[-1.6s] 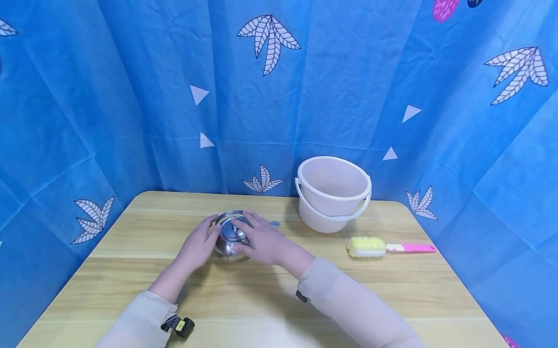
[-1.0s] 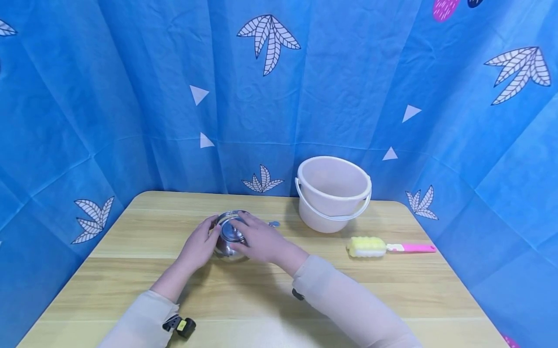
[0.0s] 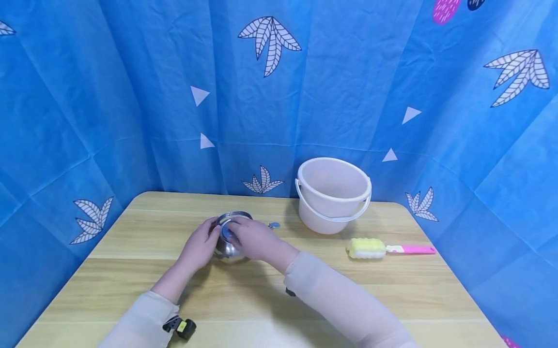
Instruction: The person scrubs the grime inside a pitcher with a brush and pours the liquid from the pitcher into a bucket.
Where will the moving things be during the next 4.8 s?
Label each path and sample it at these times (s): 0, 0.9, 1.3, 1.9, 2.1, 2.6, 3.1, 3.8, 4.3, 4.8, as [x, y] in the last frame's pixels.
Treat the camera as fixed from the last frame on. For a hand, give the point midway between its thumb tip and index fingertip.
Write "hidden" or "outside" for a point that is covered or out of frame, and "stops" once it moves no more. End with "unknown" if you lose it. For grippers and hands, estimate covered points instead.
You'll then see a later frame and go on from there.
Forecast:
round steel teapot lid: [234, 231] [233, 231] [232, 229] [233, 228] [234, 227] [239, 227] [246, 229] [263, 232] [277, 234] [288, 239]
right hand: [223, 233] [228, 231] [227, 231] [225, 228] [226, 227] [232, 227] [238, 232] [256, 233] [271, 237] [282, 243]

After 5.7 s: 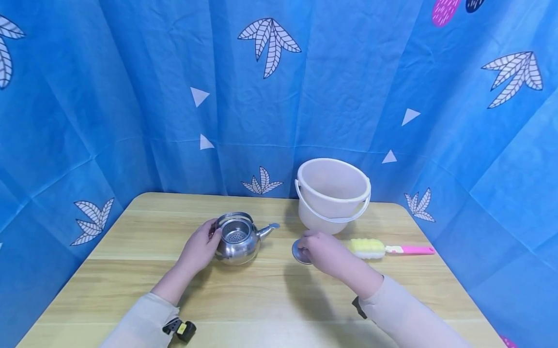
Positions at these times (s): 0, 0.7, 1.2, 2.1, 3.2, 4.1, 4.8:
round steel teapot lid: [303, 251] [313, 259] [315, 268] [312, 281] [310, 286] stops
right hand: [302, 255] [315, 262] [318, 271] [312, 285] [305, 290] [305, 292] [305, 283]

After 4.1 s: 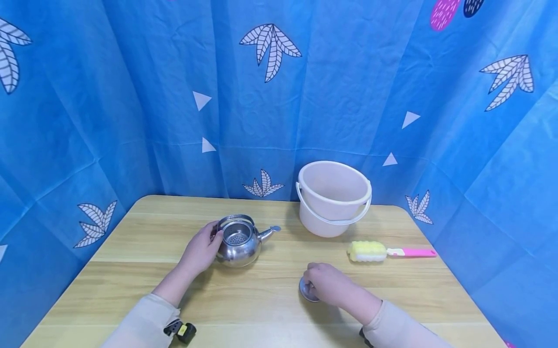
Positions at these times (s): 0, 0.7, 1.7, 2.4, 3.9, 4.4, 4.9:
right hand: [306, 294] [306, 285] [294, 266] [278, 257] [245, 248] [236, 245] [230, 246]

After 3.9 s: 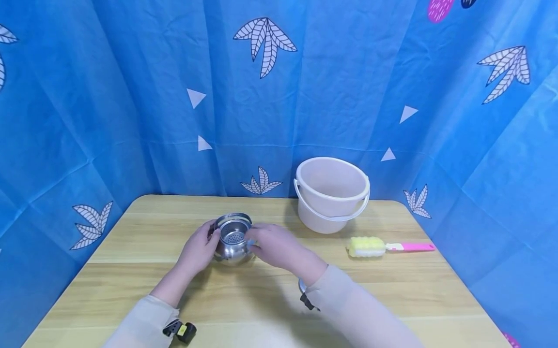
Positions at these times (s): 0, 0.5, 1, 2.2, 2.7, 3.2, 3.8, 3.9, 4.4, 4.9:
right hand: [243, 246] [234, 244] [228, 245] [226, 248] [225, 248] [225, 245] stops

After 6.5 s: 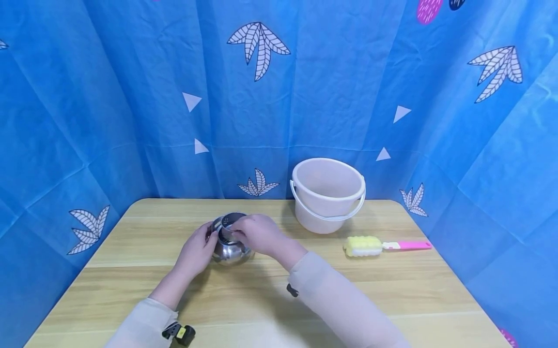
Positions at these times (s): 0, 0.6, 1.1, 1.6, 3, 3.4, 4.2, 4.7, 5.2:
steel mesh tea strainer cup: [233, 226] [239, 229] [245, 236] [251, 243] [258, 258] [262, 264] [265, 272] [267, 276] [269, 277]
right hand: [227, 235] [233, 239] [240, 247] [246, 257] [257, 276] [262, 280] [268, 289] [268, 294] [271, 295]

